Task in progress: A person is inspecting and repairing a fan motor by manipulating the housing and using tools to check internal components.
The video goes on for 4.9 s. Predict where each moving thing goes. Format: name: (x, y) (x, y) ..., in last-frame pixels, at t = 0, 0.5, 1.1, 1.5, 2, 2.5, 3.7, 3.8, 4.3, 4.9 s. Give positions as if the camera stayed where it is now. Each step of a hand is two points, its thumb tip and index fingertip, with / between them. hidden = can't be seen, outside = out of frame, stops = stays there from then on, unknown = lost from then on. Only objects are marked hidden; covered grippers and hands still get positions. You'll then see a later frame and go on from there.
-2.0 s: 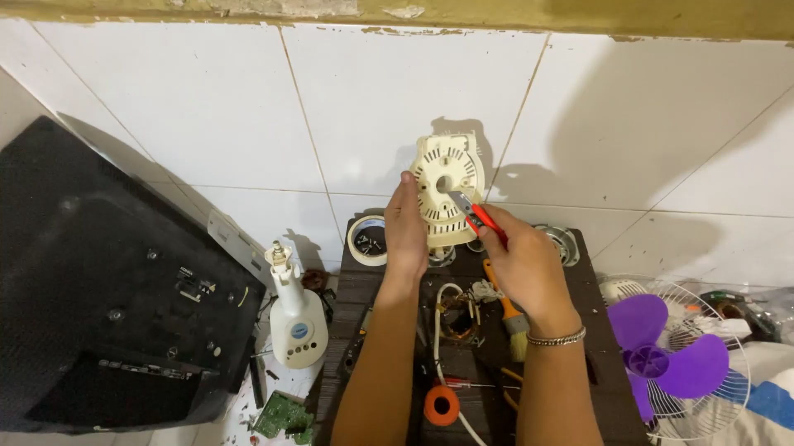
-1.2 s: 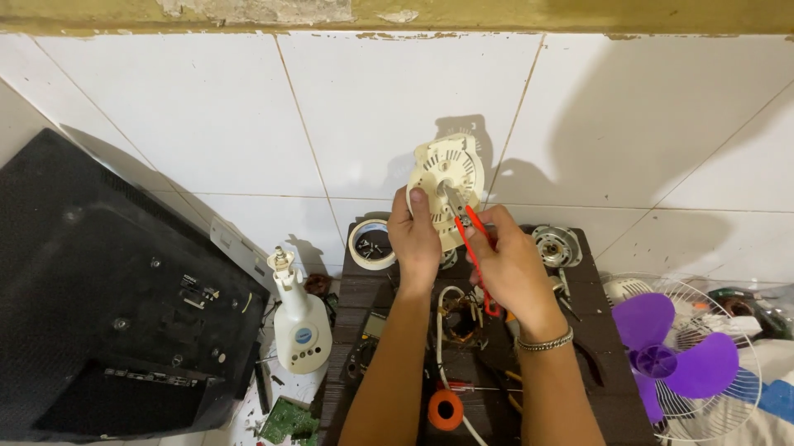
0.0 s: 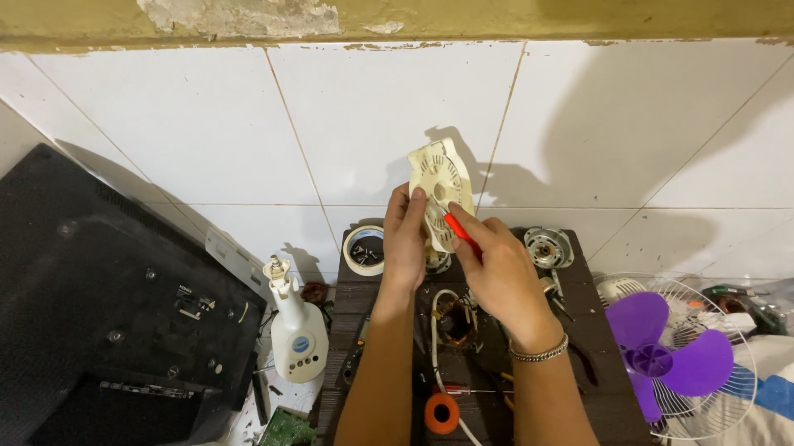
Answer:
cream plastic vented motor housing: (440, 193) (433, 190) (435, 188) (432, 188) (435, 196) (442, 199) (448, 210) (444, 208) stops
red utility knife: (463, 234) (464, 236) (463, 239) (465, 238) (477, 221) (476, 221) (479, 211) stops
left hand: (417, 190)/(429, 185) (411, 190)/(422, 183) (412, 192)/(421, 181) (409, 191)/(421, 182) (410, 192)/(419, 179) (424, 193)/(428, 183) (423, 189)/(440, 199) (415, 189)/(432, 198) (408, 189)/(429, 191) (407, 188)/(421, 183)
right hand: (458, 242)/(449, 209) (457, 245)/(449, 210) (458, 244)/(449, 213) (462, 245)/(451, 214) (481, 229)/(473, 199) (480, 231)/(470, 202) (479, 224)/(470, 191) (480, 226)/(470, 194) (481, 229)/(469, 199) (479, 224)/(470, 191)

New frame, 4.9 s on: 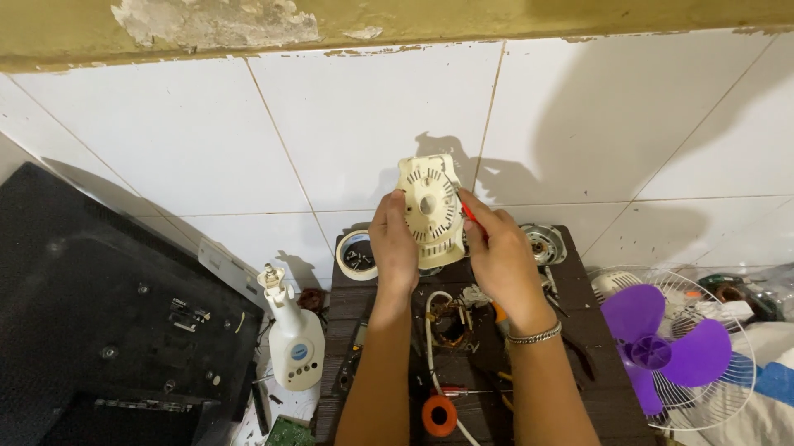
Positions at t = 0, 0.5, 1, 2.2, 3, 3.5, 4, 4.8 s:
cream plastic vented motor housing: (431, 209) (430, 197) (461, 207) (462, 219) stops
red utility knife: (470, 214) (500, 205) (528, 199) (472, 255) (468, 261) (469, 263) (462, 266) (467, 261)
left hand: (396, 192)/(411, 186) (394, 184)/(391, 180) (399, 188)/(433, 183) (423, 193)/(444, 201) (418, 196)/(432, 205) stops
right hand: (469, 225)/(460, 193) (479, 210)/(497, 185) (511, 216)/(526, 190) (470, 226)/(471, 200) (461, 232)/(459, 202) (460, 234)/(457, 204) (458, 234)/(455, 207) (465, 230)/(461, 204)

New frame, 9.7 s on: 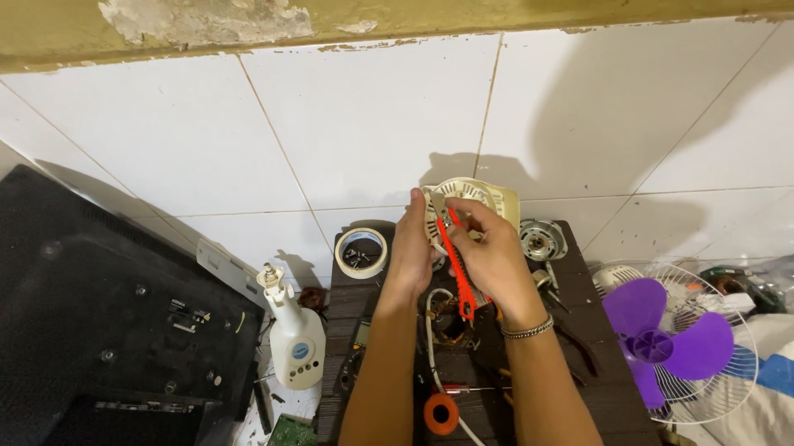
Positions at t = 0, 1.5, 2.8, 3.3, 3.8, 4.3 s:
cream plastic vented motor housing: (465, 209) (467, 211) (391, 342) (422, 364) (416, 374) (398, 364)
red utility knife: (458, 263) (455, 266) (497, 371) (494, 372) stops
left hand: (414, 186)/(422, 201) (415, 186)/(428, 195) (304, 347)/(352, 313) (333, 360)/(380, 328) (348, 388)/(374, 350) (336, 368)/(365, 338)
right hand: (457, 228)/(451, 203) (455, 230)/(448, 206) (475, 367)/(480, 332) (472, 371)/(481, 332) (477, 378)/(486, 338) (479, 372)/(488, 333)

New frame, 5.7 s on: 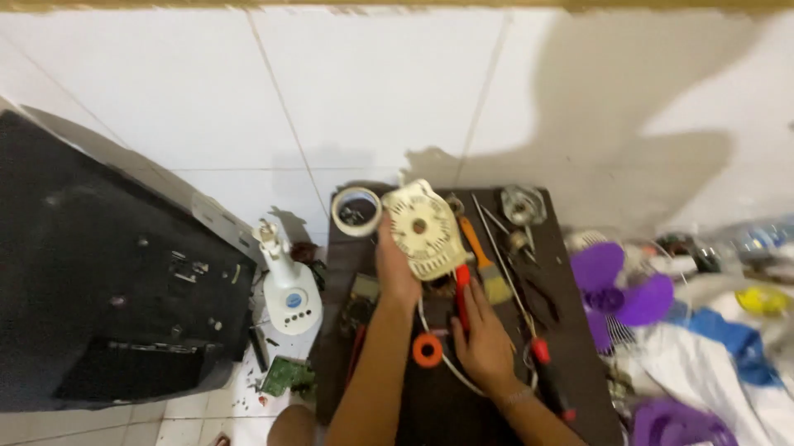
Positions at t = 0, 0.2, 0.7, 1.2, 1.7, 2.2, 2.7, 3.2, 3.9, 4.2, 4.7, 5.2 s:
cream plastic vented motor housing: (424, 229) (417, 222) (422, 221) (422, 223) (429, 236) (384, 223) (406, 242) (417, 257) stops
red utility knife: (463, 290) (463, 290) (463, 290) (463, 290) (463, 290) (463, 290) (448, 263) (443, 251) (461, 216) stops
orange-handled paintbrush: (484, 263) (484, 263) (464, 225) (494, 206) (445, 203) (495, 211) (485, 275) stops
left hand: (384, 217)/(410, 209) (377, 201)/(395, 201) (403, 187)/(417, 204) (398, 194)/(420, 216) (413, 195)/(427, 227) (346, 199)/(361, 206) (365, 219)/(383, 223) (390, 229)/(397, 234) (394, 231)/(409, 239) (393, 231)/(413, 250) (396, 231)/(414, 256) (396, 231)/(413, 261)
right hand: (455, 324)/(466, 287) (453, 296)/(460, 262) (467, 251)/(471, 233) (474, 211)/(482, 202) (428, 199)/(425, 185) (471, 226)/(464, 227) (442, 274)/(454, 240) (447, 259)/(432, 232) (448, 223)/(432, 218) (449, 221)/(437, 219) (448, 224)/(437, 222) (452, 222)/(440, 216)

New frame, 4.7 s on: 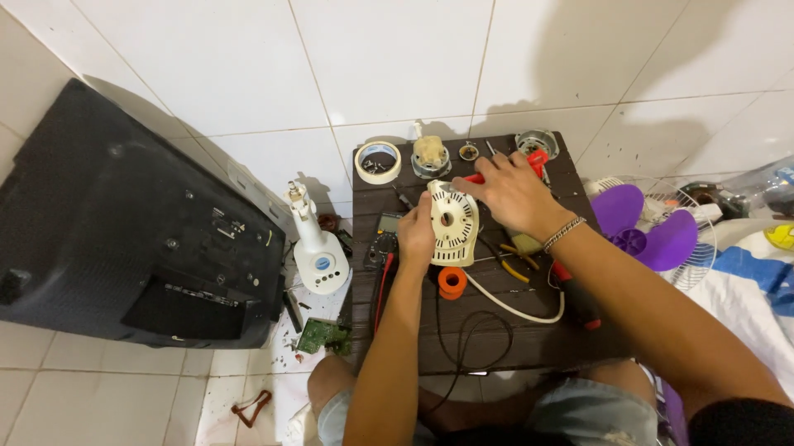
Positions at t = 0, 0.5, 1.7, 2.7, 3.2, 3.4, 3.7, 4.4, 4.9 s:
cream plastic vented motor housing: (452, 224) (450, 224) (452, 225) (453, 225) (454, 222) (452, 214) (467, 206) (459, 202) (458, 206)
red utility knife: (495, 172) (497, 174) (498, 197) (505, 210) (481, 222) (478, 198) (476, 205) (483, 205) (484, 208)
left hand: (425, 195)/(443, 220) (425, 194)/(443, 224) (429, 196)/(445, 224) (429, 197)/(447, 222) (441, 200)/(444, 199) (435, 207)/(435, 194) (441, 191)/(451, 180) (429, 193)/(450, 191) (428, 196)/(451, 195)
right hand: (478, 186)/(466, 185) (482, 184)/(469, 179) (485, 207)/(466, 191) (495, 212)/(477, 193) (481, 196)/(482, 188) (467, 197)/(465, 192) (470, 205)/(465, 201) (472, 205)/(479, 203) (471, 207)/(475, 209)

